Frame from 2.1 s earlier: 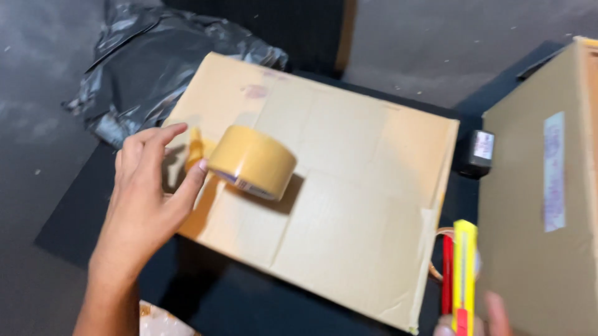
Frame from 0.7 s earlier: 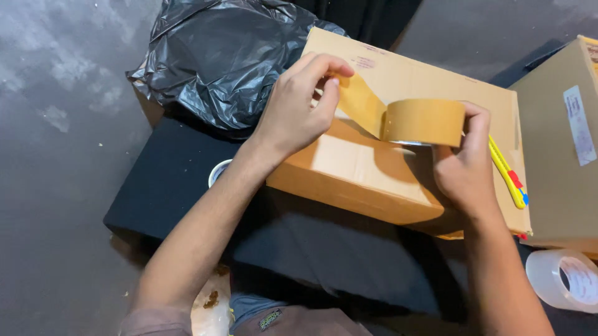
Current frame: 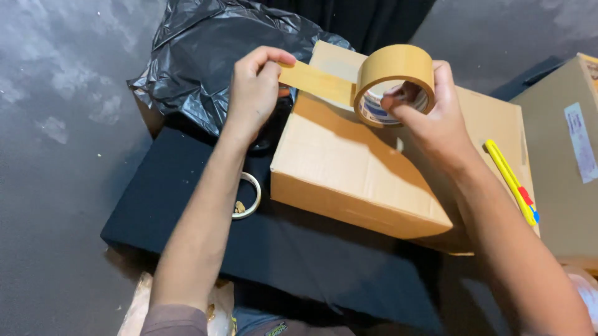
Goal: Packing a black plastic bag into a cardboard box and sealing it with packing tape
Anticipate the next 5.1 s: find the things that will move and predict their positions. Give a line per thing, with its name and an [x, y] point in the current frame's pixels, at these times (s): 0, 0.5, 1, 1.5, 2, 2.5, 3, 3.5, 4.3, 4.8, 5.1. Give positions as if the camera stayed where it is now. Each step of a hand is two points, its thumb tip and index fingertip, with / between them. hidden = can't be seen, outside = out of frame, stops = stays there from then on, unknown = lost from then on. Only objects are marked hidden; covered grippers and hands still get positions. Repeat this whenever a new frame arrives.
brown packing tape roll: [395, 85] [373, 95] [379, 113] [376, 87] [395, 43] [444, 4] outside outside outside outside outside
yellow utility knife: [512, 183] [512, 183] [512, 183] [512, 183] [512, 183] [512, 183] [512, 183] [512, 183] [512, 183] [495, 171] [477, 180]
closed flat cardboard box: [402, 154] [402, 154] [402, 154] [402, 154] [402, 154] [402, 154] [402, 154] [402, 154] [402, 154] [401, 146] [394, 136]
left hand: [274, 69]/[295, 63] [282, 77]/[288, 67] [279, 90]/[280, 81] [277, 92]/[279, 85] [259, 81]/[261, 74] [255, 72]/[261, 65] [256, 100]/[260, 92] [267, 116]/[275, 113] [315, 106]/[298, 95] [313, 101]/[298, 90] [306, 101]/[290, 87]
right hand: [390, 104]/[414, 77] [383, 116]/[401, 90] [388, 144]/[406, 111] [380, 125]/[396, 104] [393, 114]/[405, 77] [421, 107]/[426, 51] [408, 112]/[413, 65] [402, 124]/[408, 76] [416, 138]/[434, 77] [500, 161]/[530, 143] [492, 175]/[526, 167]

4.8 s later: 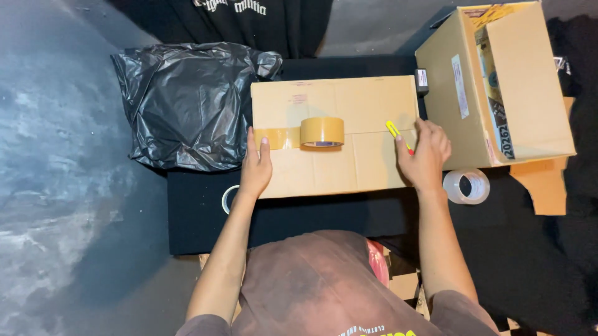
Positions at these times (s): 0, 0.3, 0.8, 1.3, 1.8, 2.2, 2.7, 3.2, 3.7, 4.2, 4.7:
brown packing tape roll: [321, 132] [321, 132] [321, 132] [321, 132] [299, 143] [318, 145] [360, 138] [366, 142] [372, 139] [401, 135] [426, 130]
yellow utility knife: [400, 138] [393, 145] [414, 156] hidden hidden hidden hidden hidden hidden hidden hidden
left hand: [265, 142]/[252, 129] [260, 151]/[246, 136] [257, 153]/[241, 138] [272, 162]/[241, 139] stops
right hand: [394, 141]/[412, 122] [391, 152]/[415, 135] [418, 163]/[419, 159] [405, 156]/[409, 143] [320, 140]/[315, 124] [343, 147]/[336, 127] [374, 139]/[375, 118] [375, 140]/[376, 119] [385, 139]/[383, 122] [405, 130]/[417, 115] [431, 124]/[444, 110]

